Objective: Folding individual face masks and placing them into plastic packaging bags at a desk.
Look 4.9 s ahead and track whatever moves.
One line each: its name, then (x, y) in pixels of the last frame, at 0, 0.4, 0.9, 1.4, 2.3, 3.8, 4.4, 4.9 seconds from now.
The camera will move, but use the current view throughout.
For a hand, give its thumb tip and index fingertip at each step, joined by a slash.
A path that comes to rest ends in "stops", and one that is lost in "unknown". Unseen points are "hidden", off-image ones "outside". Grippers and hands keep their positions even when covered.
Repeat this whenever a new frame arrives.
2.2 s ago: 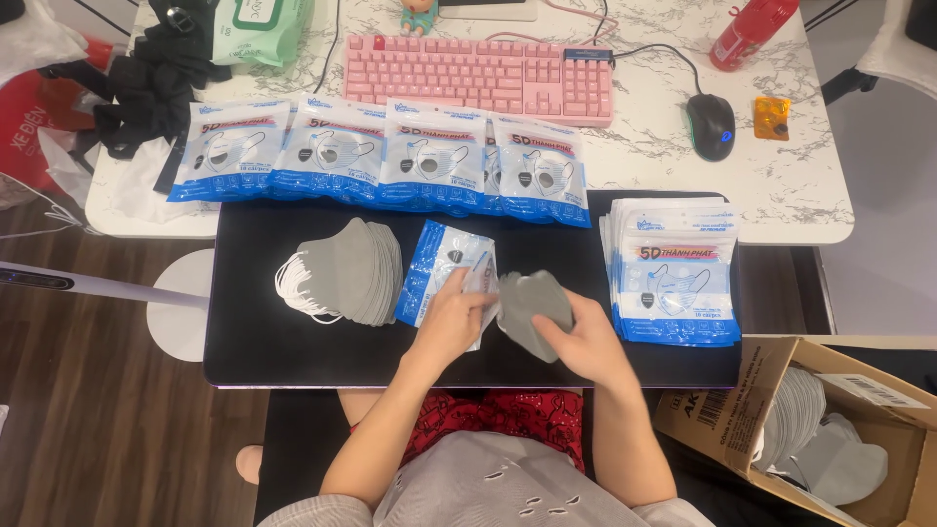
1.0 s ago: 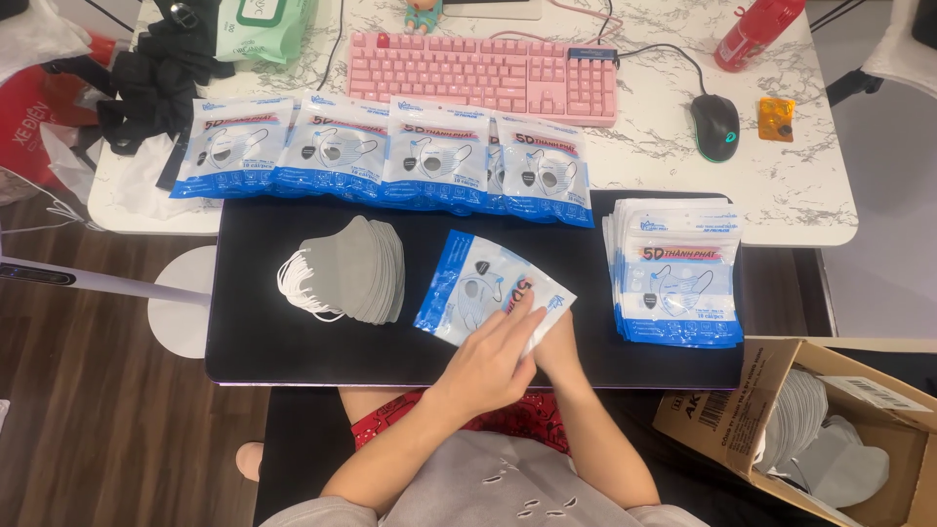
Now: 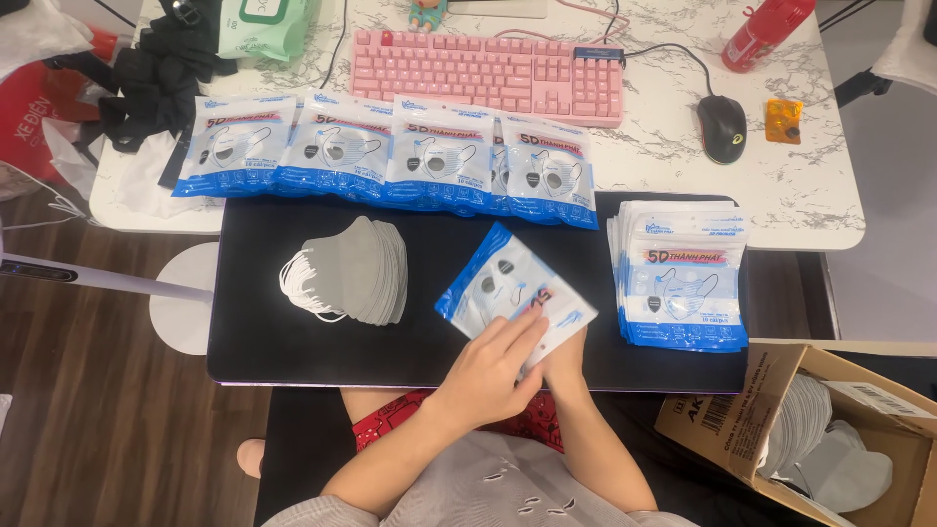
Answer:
blue and white mask bag: (514, 297) (510, 294) (508, 313) (509, 310) (495, 318) (268, 125) (147, 156) (152, 159)
blue and white mask bag: (548, 173) (548, 173) (548, 173) (548, 173) (548, 173) (526, 167) (531, 174) (531, 174)
left hand: (536, 362)/(549, 321) (479, 326)/(500, 321) (460, 298)/(452, 274) (468, 301)/(452, 291) (482, 310)/(471, 306) (254, 145)/(270, 129) (171, 220)/(154, 187) (344, 251)/(331, 214)
right hand: (520, 306)/(528, 283) (525, 330)/(547, 301) (561, 308)/(584, 280) (545, 311)/(552, 289) (508, 314)/(518, 303) (530, 220)/(520, 186) (531, 246)/(535, 208) (512, 286)/(506, 257)

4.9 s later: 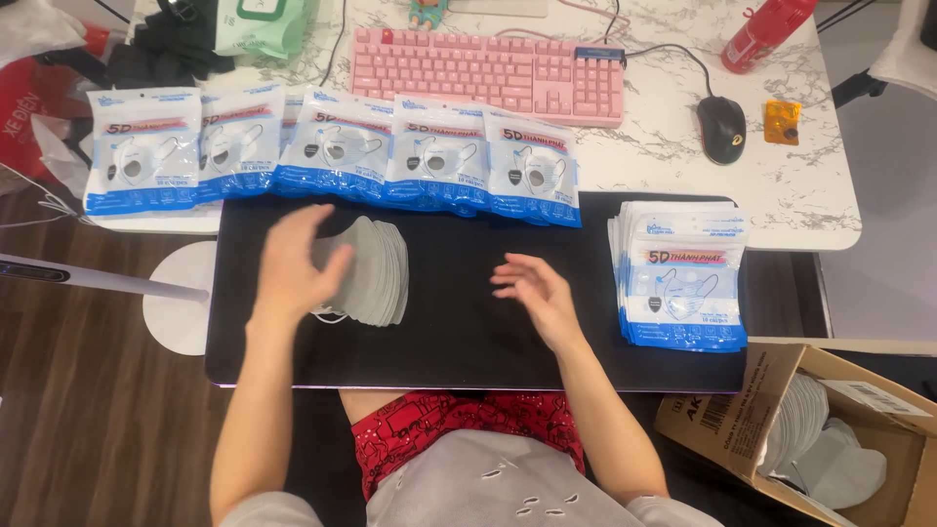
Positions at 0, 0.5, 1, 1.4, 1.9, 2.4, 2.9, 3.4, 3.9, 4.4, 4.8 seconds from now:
grey face mask: (350, 271) (349, 266) (467, 294) (505, 299) (505, 300) (504, 303) (503, 301) (501, 301) (506, 301) hidden hidden
grey face mask: hidden hidden (346, 273) (346, 273) (346, 273) (346, 273) (346, 273) (348, 274) (459, 300) (503, 300) (502, 302)
left hand: (345, 247)/(332, 210) (336, 237)/(336, 229) (457, 272)/(460, 260) (504, 279)/(505, 266) (482, 275)/(478, 264) (360, 246)/(362, 230) (360, 249)/(354, 230) (349, 244)/(347, 243) (439, 279)/(443, 263) (496, 274)/(495, 266) (493, 273)/(495, 271)
right hand: (515, 282)/(508, 253) (520, 304)/(495, 305) (566, 288)/(500, 252) (524, 289)/(496, 273) (512, 291)/(493, 273) (519, 280)/(491, 271) (513, 282)/(489, 274) (508, 286)/(488, 276) (511, 285)/(493, 275) (512, 289)/(493, 283) (507, 296)/(493, 287)

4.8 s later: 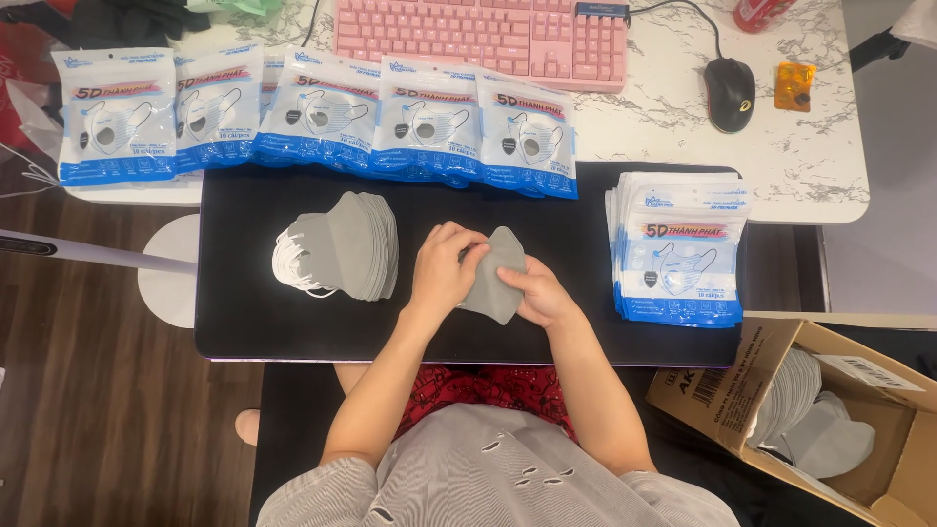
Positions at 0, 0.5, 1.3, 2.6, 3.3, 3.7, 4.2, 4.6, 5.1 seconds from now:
grey face mask: (332, 246) (332, 246) (332, 246) (335, 248) (458, 283) (497, 270) stops
left hand: (484, 245)/(485, 243) (480, 244)/(476, 233) (348, 225)/(343, 202) (327, 216)/(325, 217) (454, 248)/(450, 237) (495, 241)/(493, 234) (503, 240)/(495, 232) (534, 255)/(532, 219) (504, 246)/(493, 199)

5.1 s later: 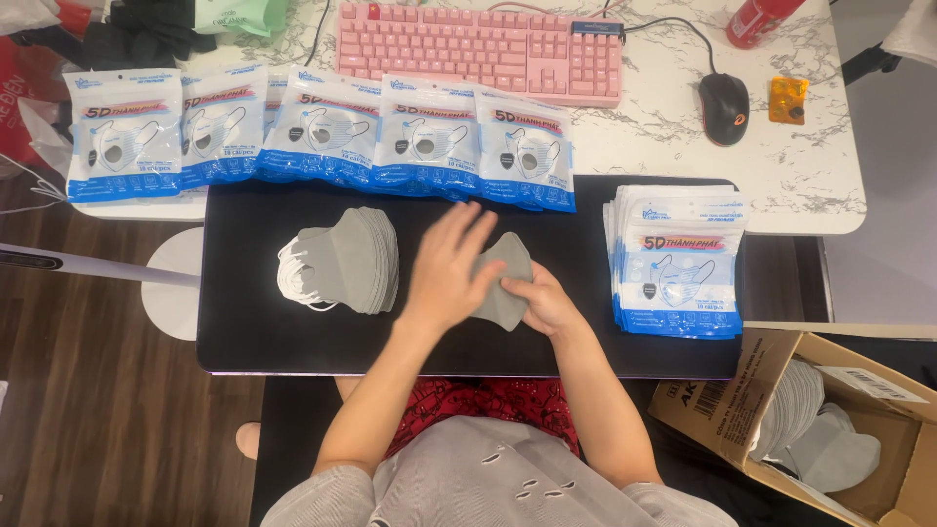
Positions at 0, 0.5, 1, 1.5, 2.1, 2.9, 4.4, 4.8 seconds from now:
grey face mask: (337, 261) (337, 261) (337, 261) (337, 261) (338, 259) (501, 281) (494, 280) (491, 287)
left hand: (503, 259)/(492, 213) (338, 236)/(347, 210) (342, 242)/(344, 216) (342, 240)/(337, 219) (330, 240)/(330, 235) (500, 252)/(498, 240) (348, 236)/(343, 223) (353, 242)/(352, 222)

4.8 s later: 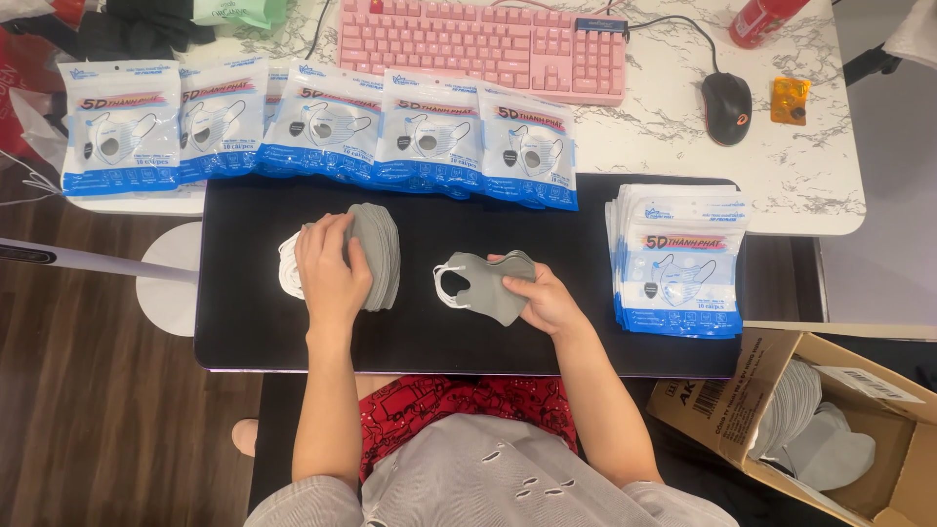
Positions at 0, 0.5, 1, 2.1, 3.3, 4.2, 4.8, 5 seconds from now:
grey face mask: (340, 258) (340, 258) (337, 258) (504, 280) (499, 277) stops
left hand: (353, 239)/(353, 219) (353, 241)/(341, 217) (346, 236)/(338, 227) (501, 252)/(500, 241) (491, 248)/(490, 243) (351, 236)/(349, 214) (353, 236)/(347, 216) (350, 236)/(349, 226)
right hand: (500, 279)/(490, 261) (501, 275)/(492, 253) (503, 278)/(494, 258) (515, 268)/(501, 258) (502, 280)/(497, 257) stops

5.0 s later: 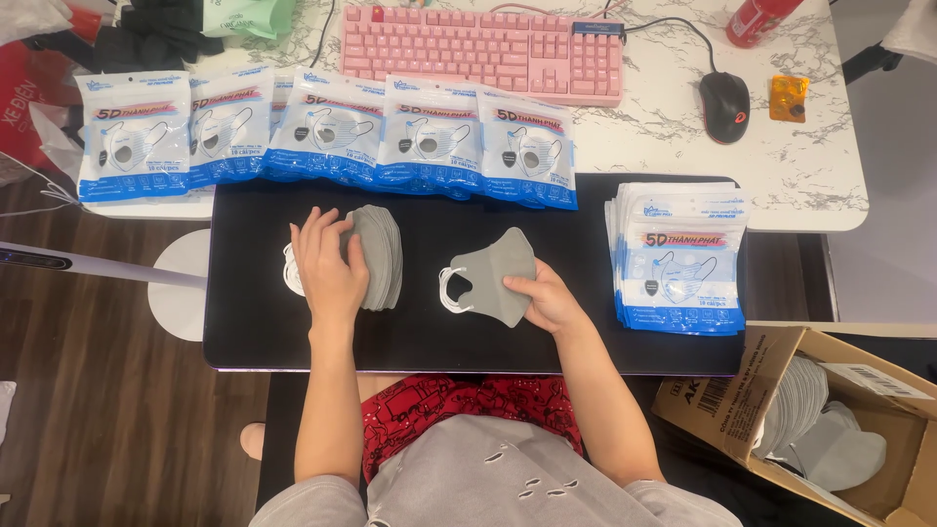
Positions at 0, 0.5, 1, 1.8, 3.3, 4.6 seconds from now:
grey face mask: (344, 258) (406, 264) (502, 277) (497, 276) (496, 276) (504, 276)
grey face mask: hidden hidden (344, 257) (344, 257) (344, 257) (455, 277)
left hand: (353, 237)/(351, 227) (390, 251)/(388, 235) (498, 251)/(500, 237) (460, 236)/(451, 224) (352, 230)/(348, 220) (444, 247)/(442, 231)

